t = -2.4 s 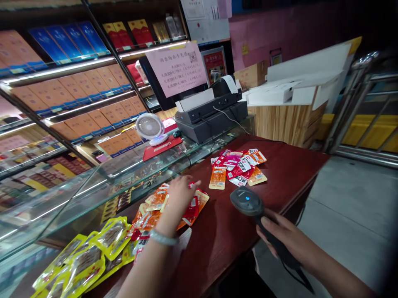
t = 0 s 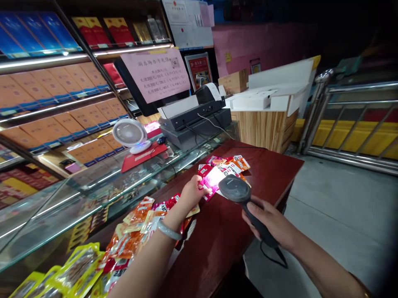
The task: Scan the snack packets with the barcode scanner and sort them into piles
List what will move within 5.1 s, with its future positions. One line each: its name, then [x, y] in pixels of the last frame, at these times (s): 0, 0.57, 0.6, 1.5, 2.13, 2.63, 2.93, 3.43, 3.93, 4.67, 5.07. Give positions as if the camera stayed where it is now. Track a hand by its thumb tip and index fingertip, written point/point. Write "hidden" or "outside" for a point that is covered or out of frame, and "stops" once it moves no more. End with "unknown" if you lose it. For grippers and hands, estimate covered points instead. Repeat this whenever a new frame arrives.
black barcode scanner: [247, 205] [250, 223] [250, 222] [233, 218] [233, 215] [237, 215] [237, 223] [247, 228] [253, 229] [251, 233] [269, 225]
magenta snack packet: [211, 182] [189, 232] stops
red snack packet: [206, 174] [206, 174] [206, 174] [202, 183] [187, 211] [187, 211] [187, 211] hidden hidden hidden hidden
red snack packet: hidden hidden hidden hidden [204, 172] [200, 177] [196, 181] hidden hidden hidden hidden
red snack packet: hidden hidden hidden hidden hidden [222, 177] [222, 177] [222, 177] [217, 173] [194, 191] [182, 200]
left hand: [208, 191]/[202, 184] [189, 195]/[185, 191] [193, 192]/[189, 187] [197, 179]/[197, 182] [201, 173]/[193, 179] unknown
right hand: [245, 202]/[243, 211] [249, 222]/[239, 217] [250, 222]/[240, 217] [231, 216]/[229, 225] [230, 211]/[224, 211] [234, 213]/[228, 212] [233, 222]/[226, 221] [246, 226]/[236, 222] [252, 228]/[242, 222] [250, 232]/[239, 226] [267, 222]/[261, 228]

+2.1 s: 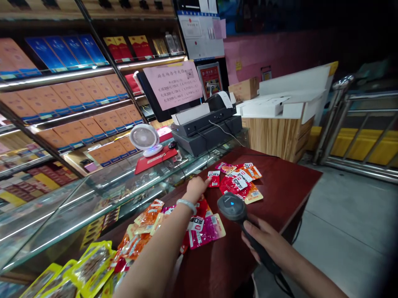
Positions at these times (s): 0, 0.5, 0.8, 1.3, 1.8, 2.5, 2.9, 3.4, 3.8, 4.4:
black barcode scanner: [245, 225] [249, 225] [250, 234] [261, 241] [267, 243] [265, 247] [285, 239] [270, 237] stops
red snack packet: [214, 178] [210, 183] [206, 187] hidden hidden hidden hidden hidden hidden hidden
red snack packet: hidden [234, 185] [234, 185] [234, 185] [228, 180] [204, 197] [192, 205] hidden hidden hidden
red snack packet: hidden hidden hidden hidden [239, 189] [239, 189] [240, 188] [223, 205] [211, 220] [211, 220]
right hand: [242, 220]/[235, 220] [247, 224]/[239, 221] [246, 233]/[237, 231] [260, 238]/[247, 233] [267, 242]/[254, 234] [263, 245]/[251, 238] [283, 237]/[275, 243] [268, 236]/[257, 233] [268, 235]/[256, 232] [268, 235]/[255, 229]

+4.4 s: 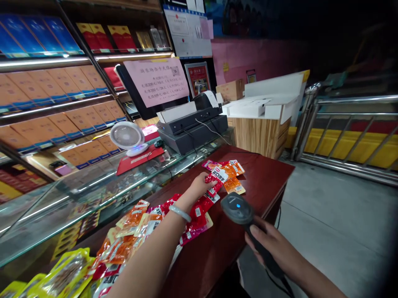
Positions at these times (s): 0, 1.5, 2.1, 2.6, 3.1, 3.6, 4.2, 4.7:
black barcode scanner: [250, 227] [240, 228] [252, 230] [259, 231] [243, 234] [270, 217] [268, 219] [242, 228]
red snack packet: [216, 176] [194, 212] hidden hidden hidden hidden hidden hidden
red snack packet: hidden [205, 183] [217, 209] [217, 209] [217, 209] [217, 209] [217, 209] hidden
orange snack packet: [234, 185] [234, 185] [234, 185] [220, 183] [203, 197] stops
left hand: [216, 183]/[210, 180] [206, 185]/[200, 183] [230, 183]/[216, 184] [217, 183]/[211, 183] [199, 193]/[191, 192] [242, 175]/[233, 173] [229, 179]/[225, 175] unknown
right hand: [247, 224]/[237, 220] [238, 225]/[228, 223] [251, 226]/[240, 224] [258, 227]/[247, 225] [242, 230]/[233, 225] [268, 212]/[258, 215] [267, 214]/[259, 220] [243, 225]/[232, 222]

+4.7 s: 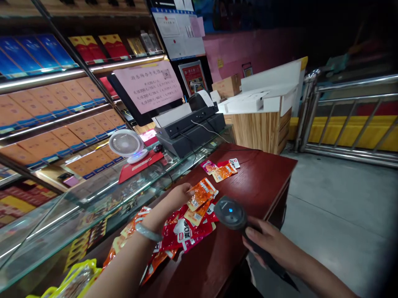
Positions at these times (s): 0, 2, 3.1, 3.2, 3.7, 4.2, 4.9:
black barcode scanner: [244, 231] [243, 218] [242, 216] [243, 217] [239, 219] [236, 230] [247, 215]
orange snack packet: [224, 172] [210, 177] [216, 190] stops
magenta snack packet: [210, 167] [210, 167] [204, 166] [197, 167] [197, 187] [192, 191] hidden
right hand: [245, 228]/[235, 224] [241, 214]/[234, 213] [242, 213]/[235, 210] [243, 213]/[236, 209] [239, 217]/[234, 223] [235, 226]/[229, 231] [246, 211]/[236, 210]

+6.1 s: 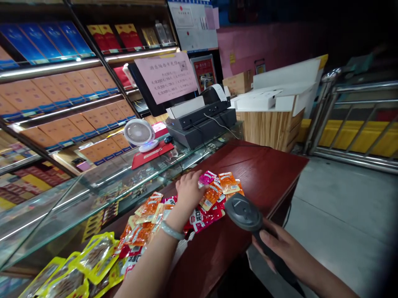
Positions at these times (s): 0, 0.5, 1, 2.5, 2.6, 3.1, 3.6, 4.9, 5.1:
black barcode scanner: [257, 232] [269, 230] [260, 236] [257, 236] [256, 236] [251, 238] [248, 238] [239, 237] [239, 238]
red snack packet: hidden hidden [220, 203] [221, 184] [221, 183] [228, 183] stops
orange snack packet: hidden hidden hidden [196, 187] [196, 187] [203, 191] [205, 186] [245, 168] [245, 168]
orange snack packet: hidden hidden hidden hidden hidden hidden hidden [200, 212] [222, 248]
left hand: [209, 185]/[205, 173] [231, 190]/[220, 176] [201, 197]/[194, 183] [216, 184]/[216, 184] [217, 183]/[216, 180] [207, 193]/[193, 189] [202, 192]/[193, 173] [201, 192]/[195, 186] [206, 197]/[199, 191]
right hand: [256, 229]/[246, 226] [268, 229]/[263, 237] [258, 233]/[252, 236] [257, 234]/[252, 238] [256, 235]/[251, 238] [251, 236]/[244, 235] [247, 236]/[241, 233] [237, 234]/[234, 230] [238, 236]/[235, 234]

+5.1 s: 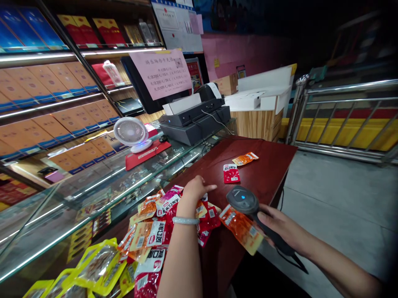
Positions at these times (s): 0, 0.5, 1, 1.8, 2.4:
black barcode scanner: [256, 216] [262, 209] [287, 211] [271, 200] [260, 209]
orange snack packet: [241, 228] [243, 229] [247, 222] [230, 168] [225, 165]
left hand: [214, 188]/[205, 184] [236, 219]/[227, 208] [239, 224]/[233, 206] [221, 180]/[215, 174] [196, 201]/[187, 192]
right hand: [257, 212]/[249, 215] [260, 204]/[256, 211] [286, 208]/[283, 220] [270, 199]/[270, 212] [259, 206]/[252, 210]

